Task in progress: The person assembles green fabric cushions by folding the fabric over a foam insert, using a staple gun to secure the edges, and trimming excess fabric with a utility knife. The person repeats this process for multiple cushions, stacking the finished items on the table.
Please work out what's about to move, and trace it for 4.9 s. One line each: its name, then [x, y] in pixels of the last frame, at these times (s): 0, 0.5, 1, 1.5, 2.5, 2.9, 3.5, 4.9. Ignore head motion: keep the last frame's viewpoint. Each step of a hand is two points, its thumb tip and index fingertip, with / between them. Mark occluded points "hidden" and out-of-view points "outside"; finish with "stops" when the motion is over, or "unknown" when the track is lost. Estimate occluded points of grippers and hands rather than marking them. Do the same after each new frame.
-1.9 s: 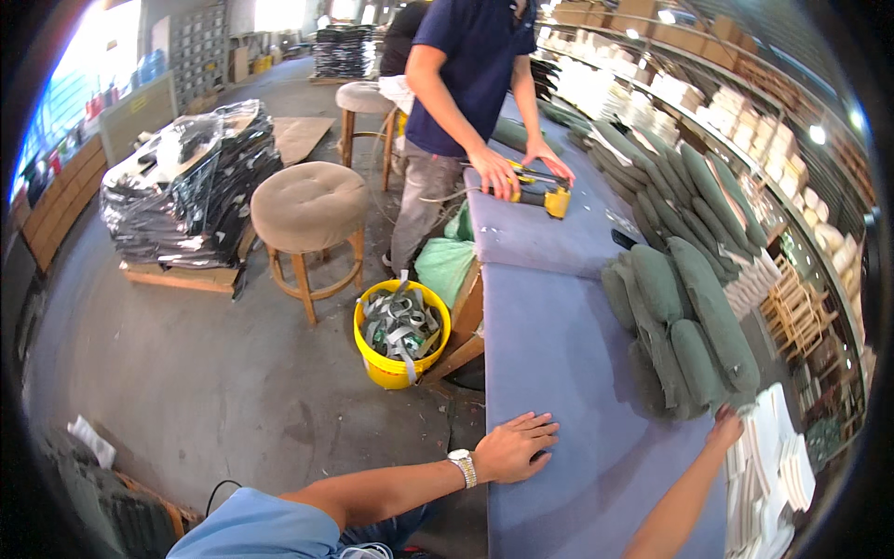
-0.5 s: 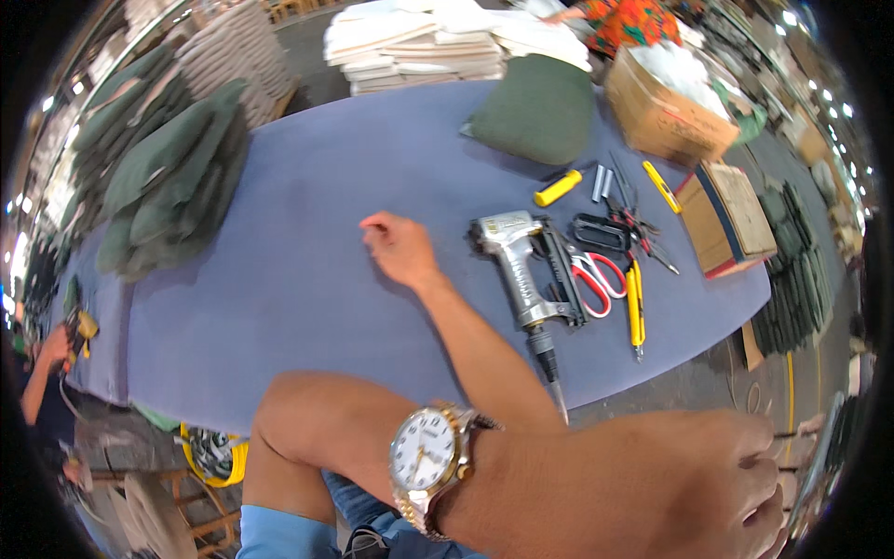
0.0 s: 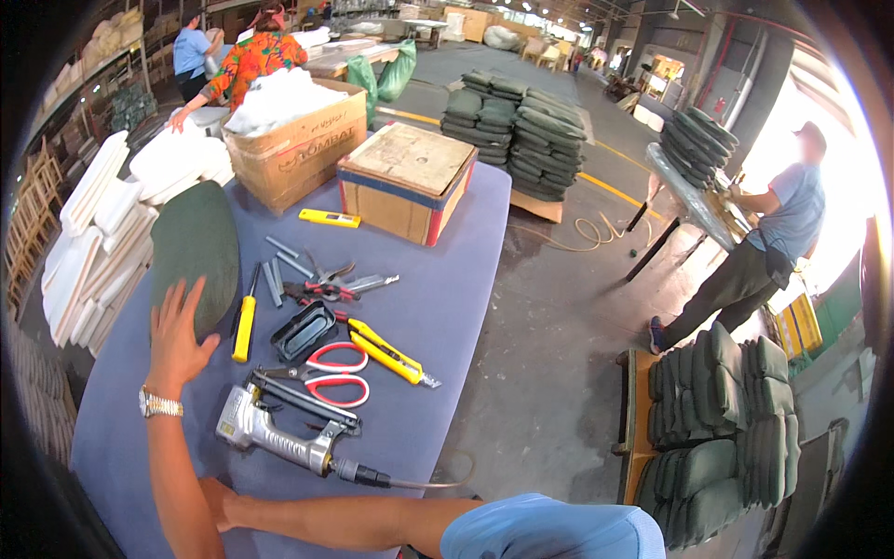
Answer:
green fabric cushion: [194, 254] [155, 252] hidden hidden hidden hidden hidden hidden
left hand: [213, 337]/[204, 279] [140, 324]/[120, 307] unknown
right hand: [190, 516]/[177, 500] [179, 469]/[172, 460] [185, 456]/[180, 453] unknown

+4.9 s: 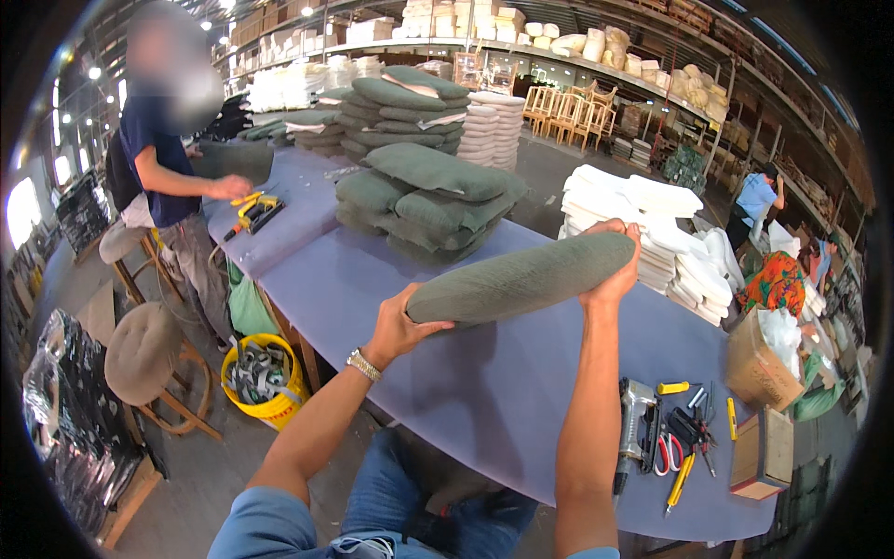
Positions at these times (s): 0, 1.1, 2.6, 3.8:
green fabric cushion: [520, 278] [486, 284] [440, 278] [454, 476]
left hand: [453, 327]/[437, 288] [434, 107]/[469, 167] [412, 334]/[409, 289] [466, 520]/[423, 418]
right hand: [635, 229]/[596, 234] outside [453, 423]/[505, 336] [477, 475]/[478, 472]

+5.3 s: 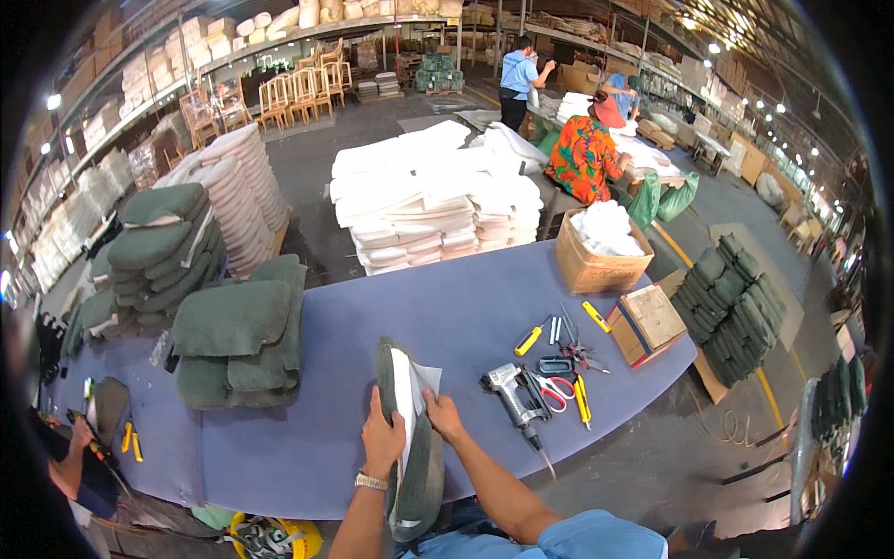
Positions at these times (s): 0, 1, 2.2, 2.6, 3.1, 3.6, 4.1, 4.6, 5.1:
green fabric cushion: [411, 436] [431, 420] [436, 399] [431, 386] [445, 393] [452, 409] [439, 455] [462, 439] [471, 429]
left hand: [397, 416]/[374, 388] [413, 349]/[415, 347] [392, 328]/[406, 331] [397, 336]/[408, 338] [429, 342]/[433, 338] [459, 444]/[423, 401] [422, 414]/[418, 402] [472, 376]/[473, 363] [480, 381]/[477, 361]
right hand: [423, 388]/[429, 409] [451, 371]/[457, 362] [411, 323]/[408, 329] [414, 332]/[413, 334] [438, 335]/[439, 338] [453, 346]/[454, 347] [459, 387]/[459, 389] [480, 389]/[477, 392] [501, 413]/[506, 379]

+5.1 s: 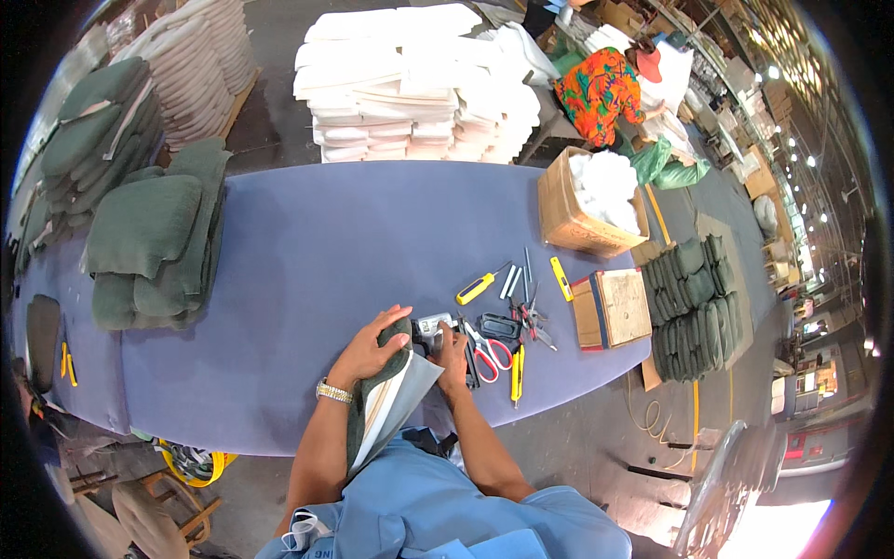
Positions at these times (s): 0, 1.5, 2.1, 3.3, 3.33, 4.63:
green fabric cushion: [384, 395] [375, 411] [371, 410] [388, 398] [385, 398] [357, 403]
silver pneumatic staple gun: [444, 347] [447, 365] [440, 358] [459, 373] [461, 378] [444, 456]
left hand: [406, 340]/[409, 310] [410, 361]/[414, 313] [417, 370]/[414, 308] [412, 345]/[387, 306] [408, 344]/[382, 307] [235, 455]/[254, 440]
right hand: [429, 360]/[442, 323] [443, 381]/[431, 336] [433, 379]/[424, 329] [441, 391]/[446, 350] [442, 398]/[450, 358] [300, 484]/[258, 446]

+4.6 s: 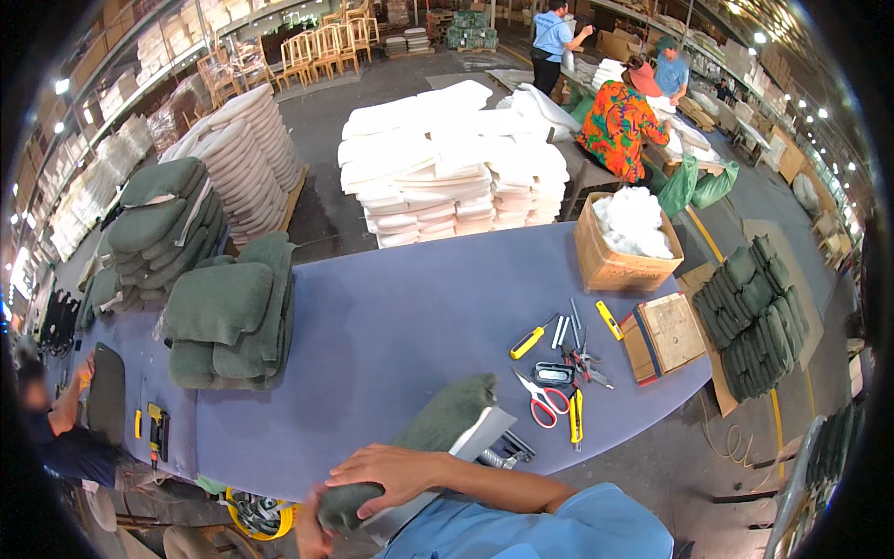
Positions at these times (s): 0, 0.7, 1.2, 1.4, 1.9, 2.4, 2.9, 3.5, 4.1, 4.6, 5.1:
green fabric cushion: [423, 447] [383, 365] [368, 398] [374, 400] [392, 384] [397, 410] [401, 404] [395, 413] [441, 403] [433, 398] [421, 396]
left hand: [303, 491]/[324, 482] [378, 371]/[367, 336] [337, 377]/[338, 346] [343, 377]/[344, 351] [376, 429]/[370, 430] [369, 406]/[366, 415] [412, 328]/[416, 304] [412, 329]/[419, 305] [442, 316]/[450, 311] [451, 309]/[451, 310] [443, 307]/[440, 321]
right hand: [361, 510]/[327, 475] [397, 378]/[382, 326] [360, 425]/[388, 337] [370, 428]/[393, 341] [433, 367]/[431, 357] [426, 334]/[435, 344] [432, 332]/[438, 342] [418, 342]/[420, 338] [455, 324]/[455, 326] [452, 304]/[462, 310] [435, 322]/[453, 329]

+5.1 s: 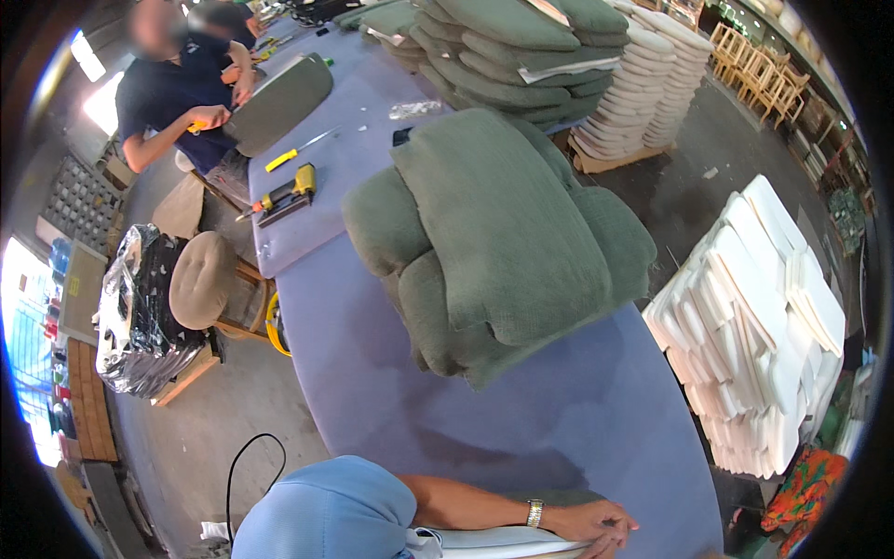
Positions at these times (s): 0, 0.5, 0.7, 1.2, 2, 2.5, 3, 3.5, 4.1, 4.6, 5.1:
green fabric cushion: [510, 542] [529, 538] [531, 538] [510, 540] [510, 534] [506, 542] [544, 533] [543, 534] [547, 536] [544, 531] [536, 537]
left hand: [621, 532]/[604, 536] [590, 533]/[582, 534] [592, 526]/[581, 529] [610, 542]/[621, 533] [615, 541]/[638, 523] [603, 539]/[635, 523] [594, 534]/[631, 514] [586, 529]/[625, 513] [585, 529]/[627, 515] [636, 506]/[622, 521] [632, 515]/[607, 526]
right hand: [602, 537]/[597, 542] [554, 535]/[554, 552] [553, 529]/[551, 550] [565, 539]/[563, 531] outside [568, 552]/[592, 549] outside/[632, 552] outside/[610, 554] outside/[611, 552] outside/[620, 543] outside/[624, 540]

